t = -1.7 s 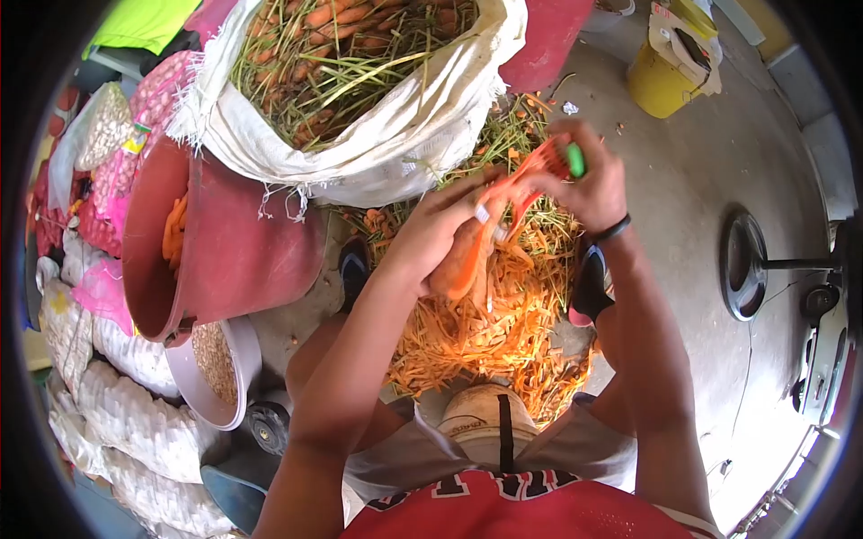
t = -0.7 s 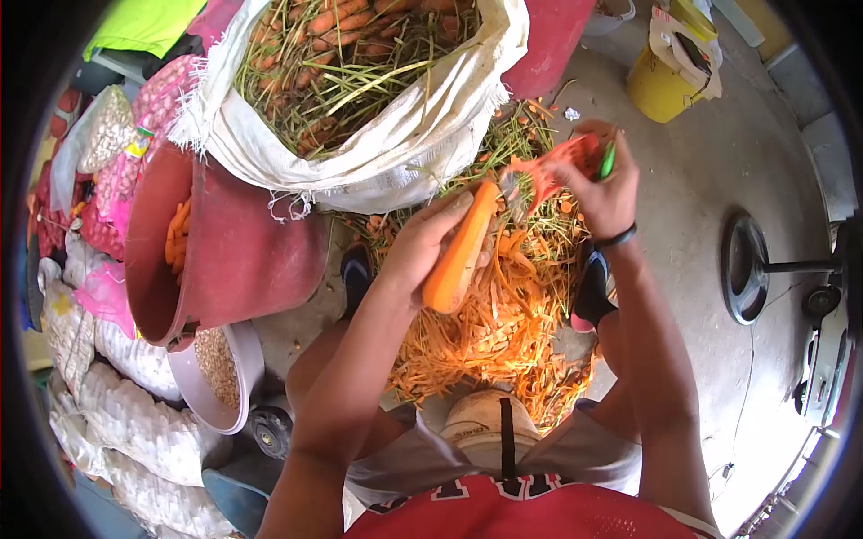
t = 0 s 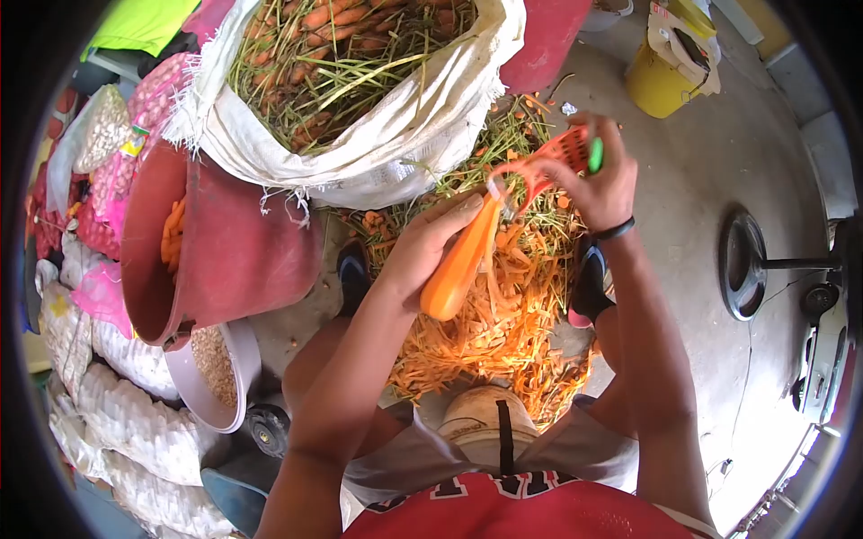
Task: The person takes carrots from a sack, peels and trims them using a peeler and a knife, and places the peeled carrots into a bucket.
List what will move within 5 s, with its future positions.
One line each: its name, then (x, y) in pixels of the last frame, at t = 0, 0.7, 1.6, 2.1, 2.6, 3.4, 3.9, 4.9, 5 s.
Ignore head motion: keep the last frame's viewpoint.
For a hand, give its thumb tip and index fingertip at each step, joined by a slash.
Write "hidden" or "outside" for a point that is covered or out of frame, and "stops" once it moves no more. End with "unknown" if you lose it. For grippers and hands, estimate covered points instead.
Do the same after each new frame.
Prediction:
orange plastic peeler: (545, 164) (503, 216) (550, 159) (546, 165) (544, 163) (494, 266) (485, 262) (297, 203) (345, 210)
green-handled knife: (595, 152) (548, 209) (599, 148) (592, 159) (591, 149) (505, 213) (506, 214) (539, 151) (519, 157)
carrot: (461, 259) (459, 253) (458, 257) (454, 248) (451, 238) (454, 208) (462, 206) hidden hidden
left hand: (471, 200)/(492, 201) (468, 191)/(488, 191) (472, 197)/(490, 203) (460, 191)/(484, 197) (458, 180)/(479, 194) (410, 156)/(437, 166) (427, 160)/(450, 159) (146, 229)/(186, 146) (187, 197)/(250, 119)
right hand: (532, 159)/(578, 119) (489, 227)/(524, 164) (533, 163)/(578, 129) (528, 168)/(569, 133) (536, 154)/(580, 128) (469, 239)/(500, 197) (466, 250)/(509, 216) (541, 168)/(535, 123) (490, 168)/(489, 140)

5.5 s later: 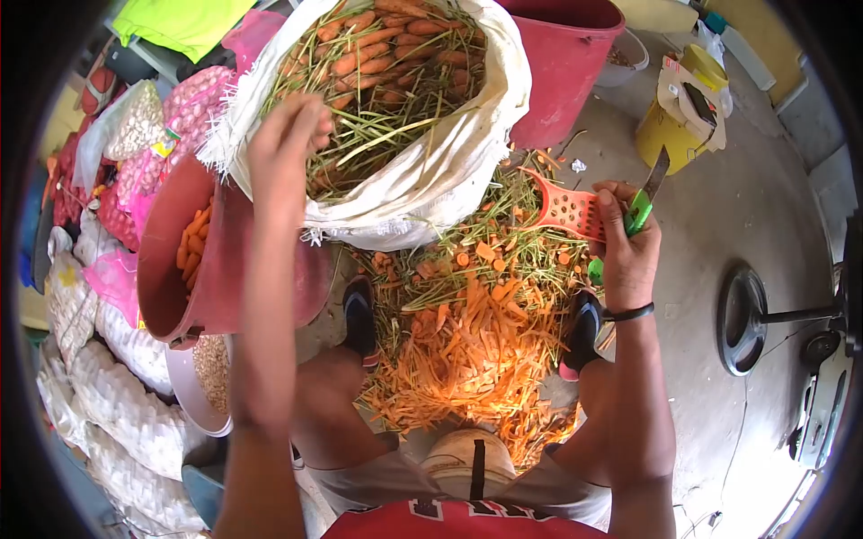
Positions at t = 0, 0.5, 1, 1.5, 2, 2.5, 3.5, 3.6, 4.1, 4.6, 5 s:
orange plastic peeler: (566, 210) (524, 224) (518, 260) (475, 325) (492, 308) (509, 246) (519, 239) (520, 237) (448, 298) (495, 254) (500, 251)
green-handled knife: (639, 208) (599, 215) (579, 236) (499, 296) (515, 272) (549, 234) (558, 228) (561, 226) (495, 283) (534, 244) (542, 239)
carrot: hidden hidden (332, 124) (441, 289) (441, 264) (439, 312) (433, 302) (435, 299) (440, 281) (438, 300) (437, 305)
left hand: (317, 108)/(323, 100) (346, 64)/(338, 56) (307, 132)/(345, 131) (467, 287)/(466, 281) (453, 269)/(455, 255) (455, 272)/(471, 259) (446, 264)/(464, 252) (445, 264)/(464, 252) (435, 248)/(456, 245) (444, 258)/(468, 263) (445, 260)/(466, 256)
right hand: (602, 193)/(595, 190) (567, 209)/(565, 202) (553, 240)/(551, 229) (493, 301)/(500, 292) (497, 294)/(510, 270) (501, 249)/(531, 214) (505, 242)/(544, 206) (507, 241)/(547, 205) (453, 293)/(478, 249) (488, 255)/(524, 216) (497, 246)/(533, 212)

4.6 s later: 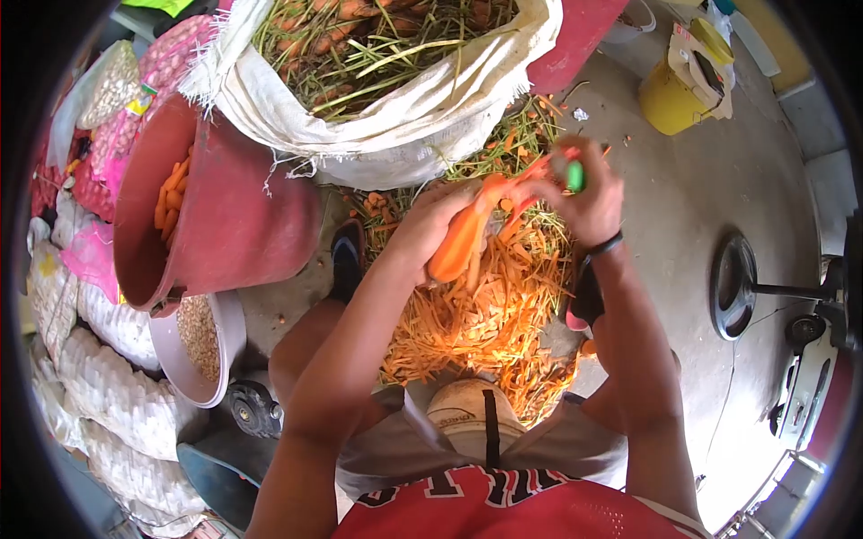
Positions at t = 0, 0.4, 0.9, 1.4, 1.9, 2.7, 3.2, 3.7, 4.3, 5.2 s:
orange plastic peeler: (530, 182) (535, 179) (557, 170) (500, 219) (490, 235) (502, 227) (537, 185) (564, 164) (526, 200) (463, 257)
green-handled knife: (573, 174) (582, 170) (600, 168) (543, 214) (532, 219) (534, 229) (584, 177) (612, 158) (536, 181) (512, 217)
carrot: (464, 232) (462, 238) (460, 232) (455, 225) (465, 230) (462, 234) (462, 246) (462, 246) (446, 215) (465, 202)
left hand: (473, 184)/(497, 192) (474, 186)/(493, 185) (466, 188)/(485, 189) (462, 177)/(482, 179) (468, 184)/(481, 180) (473, 184)/(487, 184) (476, 190)/(492, 189) (478, 191)/(502, 200) (431, 183)/(442, 177) (440, 186)/(453, 180)
right hand: (522, 182)/(562, 145) (533, 173)/(572, 141) (542, 169)/(585, 140) (488, 227)/(528, 174) (486, 230)/(522, 179) (485, 240)/(521, 181) (531, 182)/(576, 144) (562, 156)/(604, 136) (522, 190)/(535, 175) (475, 241)/(495, 197)

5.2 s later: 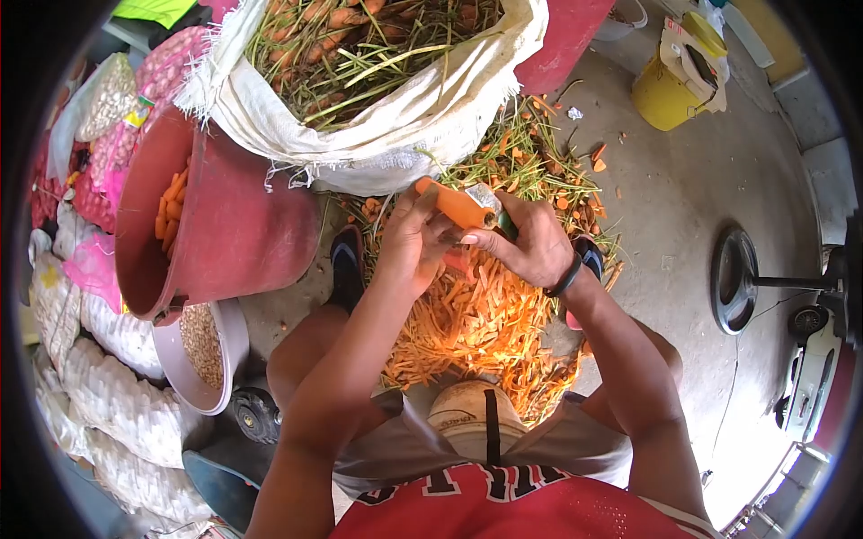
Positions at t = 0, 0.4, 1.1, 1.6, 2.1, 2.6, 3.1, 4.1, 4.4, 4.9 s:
orange plastic peeler: (456, 260) (428, 257) (447, 204) (498, 193) (488, 203) (498, 204) (565, 201) (509, 216) (493, 202) (493, 231)
green-handled knife: (502, 218) (490, 231) (520, 180) (551, 174) (530, 181) (533, 180) (607, 180) (555, 192) (526, 178) (518, 196)
carrot: (456, 205) (418, 209) hidden hidden hidden hidden hidden hidden hidden hidden
carrot: hidden hidden hidden outside outside outside outside (467, 141) (458, 162) (451, 173)
left hand: (431, 191)/(444, 184) (374, 199)/(384, 189) (348, 203)/(383, 175) (249, 14)/(243, 0) outside outside outside (494, 139)/(489, 125) (484, 160)/(474, 142) (444, 171)/(458, 159)
right hand: (464, 244)/(485, 199) (459, 241)/(485, 215) (484, 191)/(478, 177) (536, 178)/(532, 158) (522, 188)/(520, 169) (529, 187)/(526, 170) (592, 186)/(592, 169) (535, 197)/(529, 189) (508, 177)/(511, 174) (513, 203)/(510, 201)

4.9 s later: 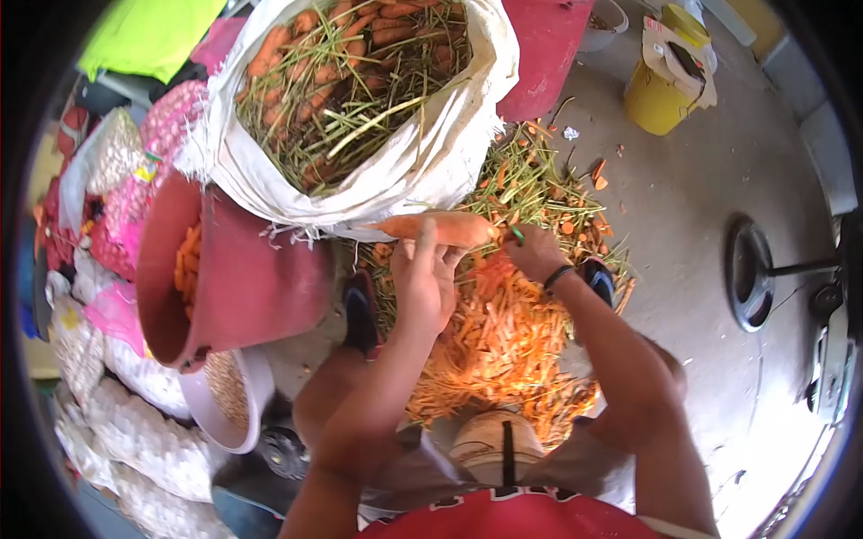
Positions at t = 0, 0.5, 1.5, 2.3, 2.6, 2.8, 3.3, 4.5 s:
orange plastic peeler: (494, 271) (471, 270) (472, 265) (531, 206) (505, 225) (475, 256) (484, 251) (514, 209)
green-handled knife: (515, 233) (493, 240) (511, 248) (571, 194) (544, 206) (514, 243) (523, 228) (557, 195)
carrot: (438, 228) (448, 241) (453, 255) (458, 272) (455, 282) (446, 269) (450, 282) (449, 285)
left hand: (430, 228)/(444, 213) (468, 241)/(461, 227) (448, 227)/(465, 219) (456, 239)/(472, 234) (458, 242)/(471, 236) (443, 234)/(462, 229) (453, 238)/(474, 237) (449, 246)/(468, 251)
right hand: (510, 241)/(508, 239) (482, 243)/(483, 236) (477, 271)/(492, 224) (514, 215)/(544, 183) (501, 223)/(528, 182) (469, 257)/(495, 215) (483, 247)/(507, 201) (508, 206)/(544, 172)

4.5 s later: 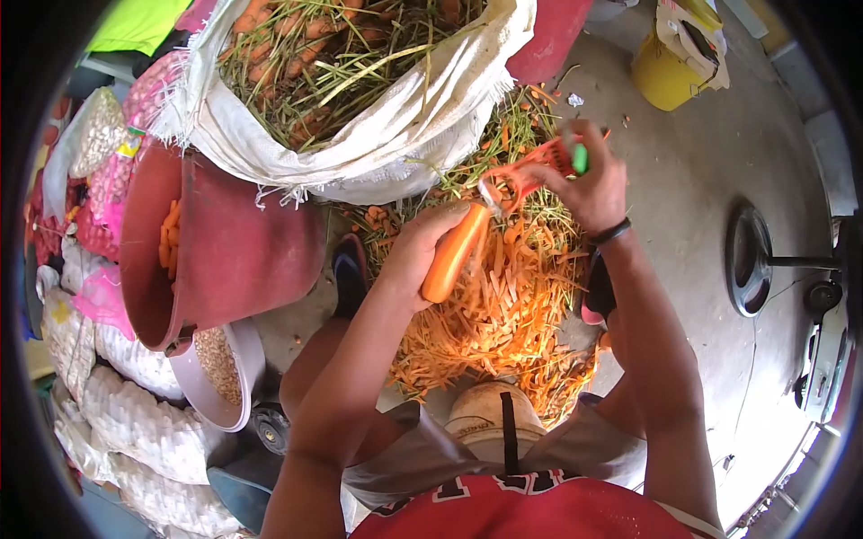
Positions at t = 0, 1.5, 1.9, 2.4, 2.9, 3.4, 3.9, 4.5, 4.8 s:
orange plastic peeler: (530, 170) (543, 165) (524, 202) (475, 243) (489, 279) (492, 284) (502, 279) (530, 231) (533, 230)
green-handled knife: (578, 158) (588, 148) (553, 176) (506, 208) (494, 238) (486, 242) (496, 238) (551, 190) (556, 197)
carrot: (454, 252) (461, 258) (451, 226) (461, 203) (246, 182) hidden hidden hidden hidden
carrot: hidden hidden hidden hidden hidden hidden hidden (469, 180) (496, 190)
left hand: (456, 208)/(477, 214) (474, 210)/(492, 222) (439, 218)/(454, 185) (480, 200)/(472, 198) (213, 154)/(245, 138) (281, 16)/(280, 20) (303, 18)/(292, 35) (480, 178)/(480, 152) (506, 191)/(501, 186)
right hand: (524, 166)/(564, 131) (543, 156)/(575, 132) (538, 177)/(544, 165) (494, 212)/(494, 201) (485, 247)/(497, 239) (489, 254)/(490, 241) (498, 251)/(506, 240) (538, 202)/(545, 189) (542, 203)/(547, 194)

